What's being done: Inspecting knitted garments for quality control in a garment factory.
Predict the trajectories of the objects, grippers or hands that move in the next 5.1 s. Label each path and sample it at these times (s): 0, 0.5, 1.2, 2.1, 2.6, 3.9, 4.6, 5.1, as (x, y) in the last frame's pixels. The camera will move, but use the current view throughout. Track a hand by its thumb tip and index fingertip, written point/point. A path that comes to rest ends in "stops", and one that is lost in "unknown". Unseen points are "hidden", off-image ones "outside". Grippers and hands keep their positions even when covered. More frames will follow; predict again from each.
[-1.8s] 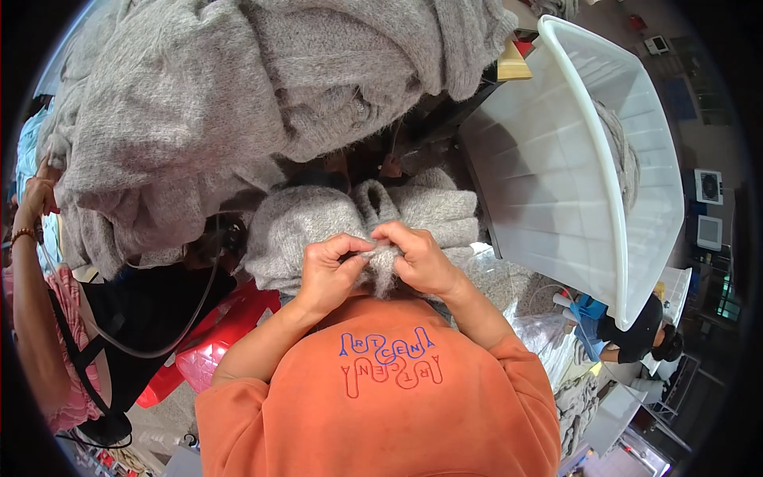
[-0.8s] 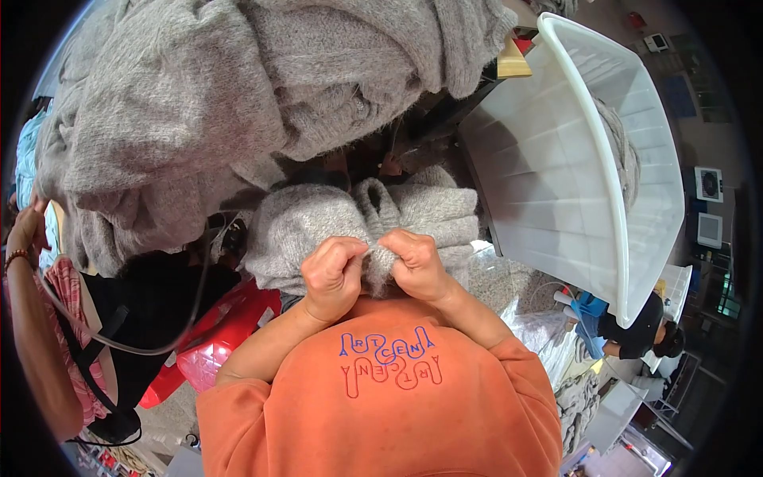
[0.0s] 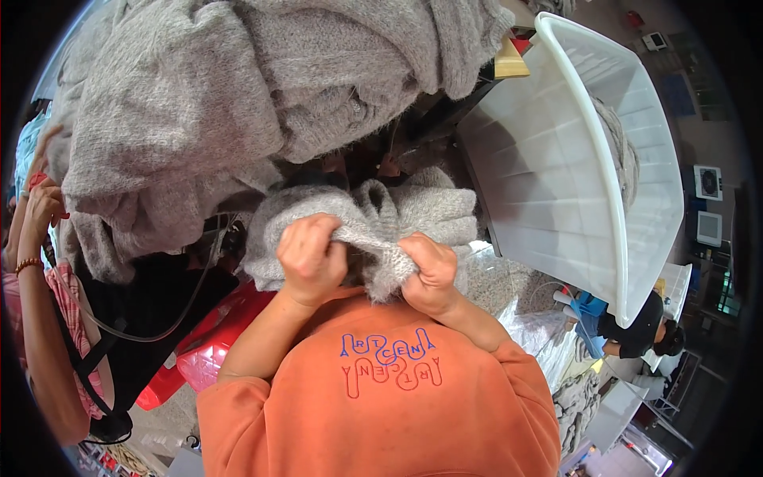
left hand: (328, 236)/(336, 226) (318, 222)/(323, 227) (367, 253)/(362, 254) (362, 262)/(366, 258) (328, 236)/(331, 226) (372, 254)/(377, 258) (369, 257)/(368, 254) (365, 246)/(361, 248)
right hand: (407, 259)/(395, 246) (398, 254)/(384, 230) (375, 255)/(373, 254) (380, 258)/(383, 234) (424, 256)/(419, 239) (394, 271)/(391, 264) (393, 258)/(377, 241) (387, 256)/(381, 250)

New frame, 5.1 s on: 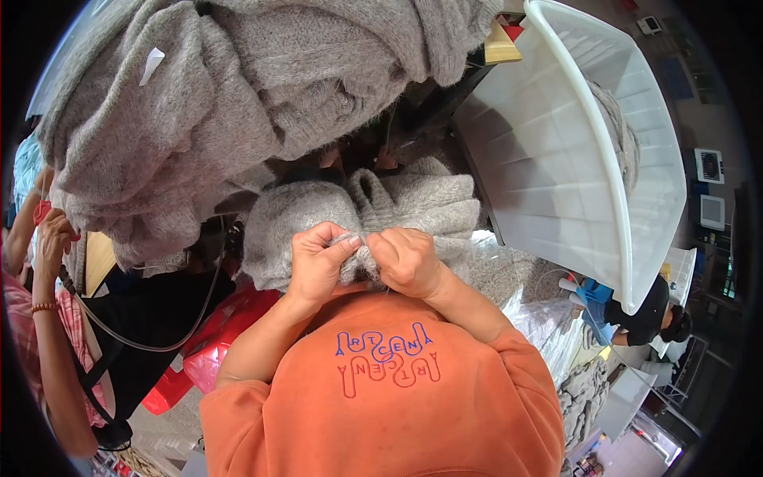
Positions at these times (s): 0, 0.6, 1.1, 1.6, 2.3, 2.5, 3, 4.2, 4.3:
grey knitted cardigan: (358, 219) (358, 220) (358, 216) (358, 216) (352, 219) (352, 219) (353, 217) (386, 233) (387, 233)
left hand: (359, 240)/(355, 242) (361, 250)/(361, 246) (361, 250)/(361, 249) (353, 256)/(361, 248) (365, 253)/(370, 250) (368, 256)/(371, 254) (372, 263)/(375, 260) (363, 216)/(380, 204) (357, 218)/(373, 207)
right hand: (382, 249)/(375, 244) (391, 255)/(370, 242) (394, 259)/(384, 245) (400, 262)/(382, 247) (390, 256)/(388, 240) (386, 256)/(385, 238) (392, 254)/(387, 238) (425, 293)/(420, 291) (427, 295)/(422, 293)

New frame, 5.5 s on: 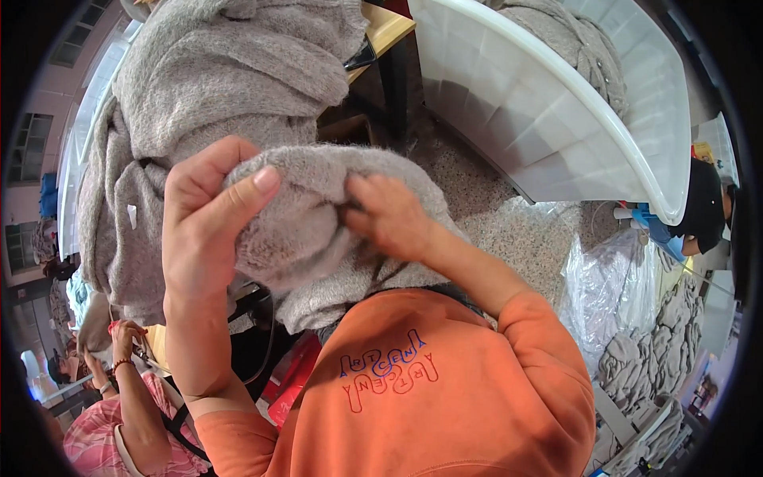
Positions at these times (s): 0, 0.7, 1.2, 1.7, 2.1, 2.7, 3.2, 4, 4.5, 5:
grey knitted cardigan: (331, 227) (338, 231) (324, 232) (314, 226) (337, 224) (380, 226) (403, 170) (557, 33) stops
left hand: (272, 171)/(275, 181) (244, 184)/(251, 186) (203, 199)/(218, 187) (187, 194)/(219, 170) (110, 333)/(108, 306) (296, 303)/(250, 256) (361, 144)/(365, 116) (443, 111)/(451, 81) (118, 206)/(91, 201) (129, 236)/(103, 237)
right hand: (367, 222)/(344, 215) (388, 215)/(386, 209) (388, 220)/(384, 198) (345, 332)/(322, 318) (350, 296)/(330, 277) (395, 290)/(384, 266) (417, 235)/(420, 208) (419, 272)/(413, 256) (404, 274)/(401, 258) (392, 284)/(385, 269)

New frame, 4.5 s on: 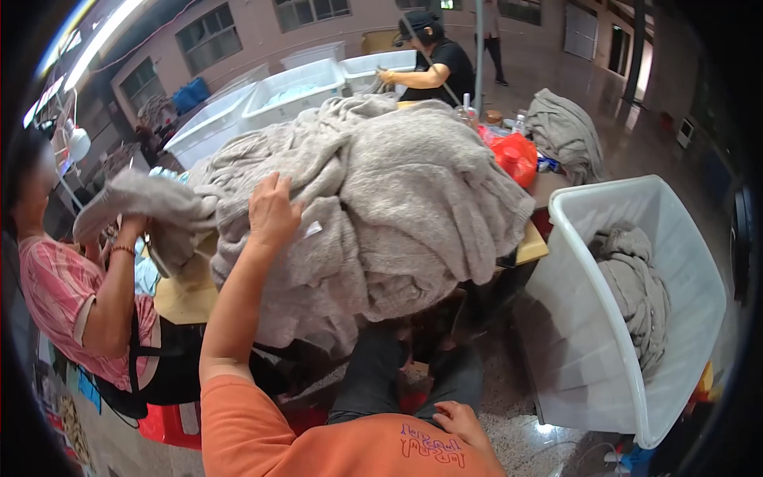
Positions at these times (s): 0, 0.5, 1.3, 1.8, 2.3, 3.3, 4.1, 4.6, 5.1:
grey knitted cardigan: (155, 209) (155, 209) (333, 167) (186, 191) (234, 211) (430, 390) (407, 372) stops
left hand: (302, 204)/(288, 175) (282, 227)/(265, 204) (277, 177)/(280, 165) (130, 127)/(123, 114) (106, 137)/(108, 111) (311, 379)/(324, 361) (384, 392)/(392, 387) (401, 393)/(401, 376) (401, 390)/(405, 391)
right hand: (434, 416)/(437, 405) (421, 417)/(421, 406) (423, 417)/(424, 407) (416, 417)/(418, 407) (402, 424)/(399, 394) (526, 398)/(529, 392) (408, 394)/(416, 385) (410, 393)/(407, 387) (419, 391)/(426, 385)

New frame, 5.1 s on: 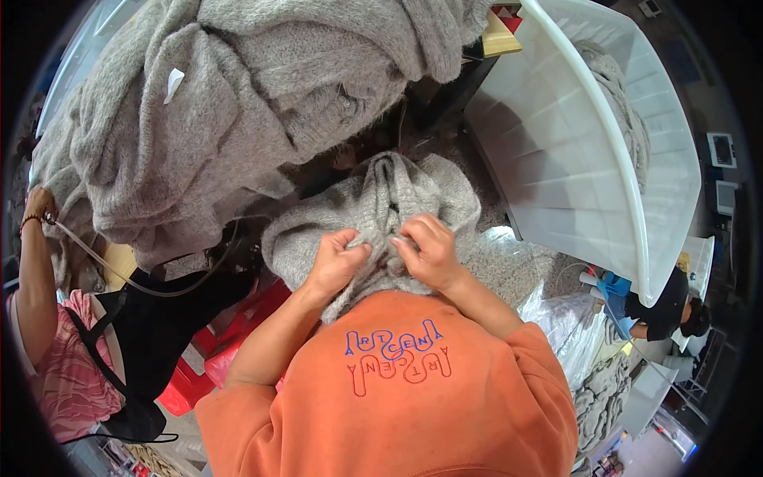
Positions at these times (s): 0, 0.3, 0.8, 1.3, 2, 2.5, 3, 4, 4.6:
grey knitted cardigan: (376, 224) (379, 223) (376, 225) (374, 220) (374, 218) (372, 219) (371, 220) (372, 217) (262, 229)
right hand: (393, 246)/(400, 236) (397, 262)/(403, 230) (418, 270)/(399, 269) (395, 260)/(389, 251) (397, 255)/(390, 250) (385, 253)/(378, 247) (389, 254)/(391, 253) (393, 252)/(390, 241) (415, 233)/(409, 209)

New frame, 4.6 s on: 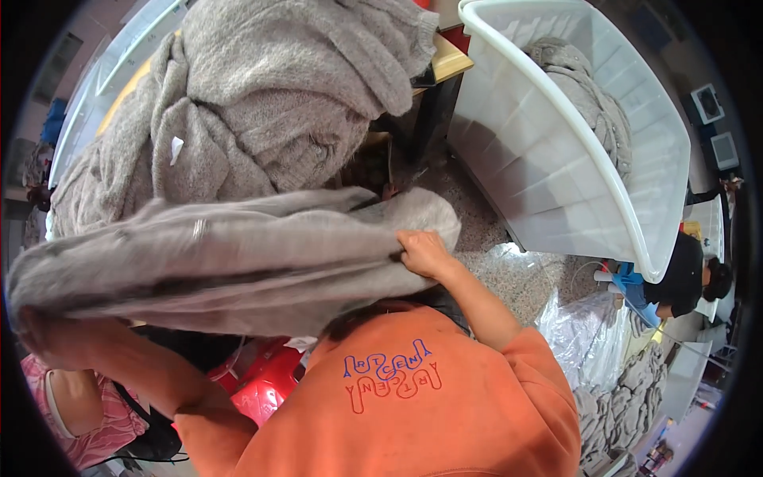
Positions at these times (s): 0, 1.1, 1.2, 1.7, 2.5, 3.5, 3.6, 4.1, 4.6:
grey knitted cardigan: (256, 260) (385, 252) (382, 250) (355, 256) (353, 253) (365, 260) (365, 260) (366, 262) (358, 254)
left hand: (55, 286)/(42, 289) (361, 286)/(377, 273) (349, 280)/(362, 268) (320, 266)/(322, 271) (354, 284)/(355, 283) (323, 265)/(324, 262) (330, 272)/(326, 268) (326, 271)/(326, 270) (349, 270)/(350, 268)
right hand: (406, 258)/(398, 236) (390, 287)/(382, 260) (391, 279)/(383, 259) (382, 261)/(373, 231) (351, 270)/(344, 268) (389, 265)/(396, 256) (395, 271)/(404, 262) (397, 281)/(403, 271) (393, 284)/(383, 277)

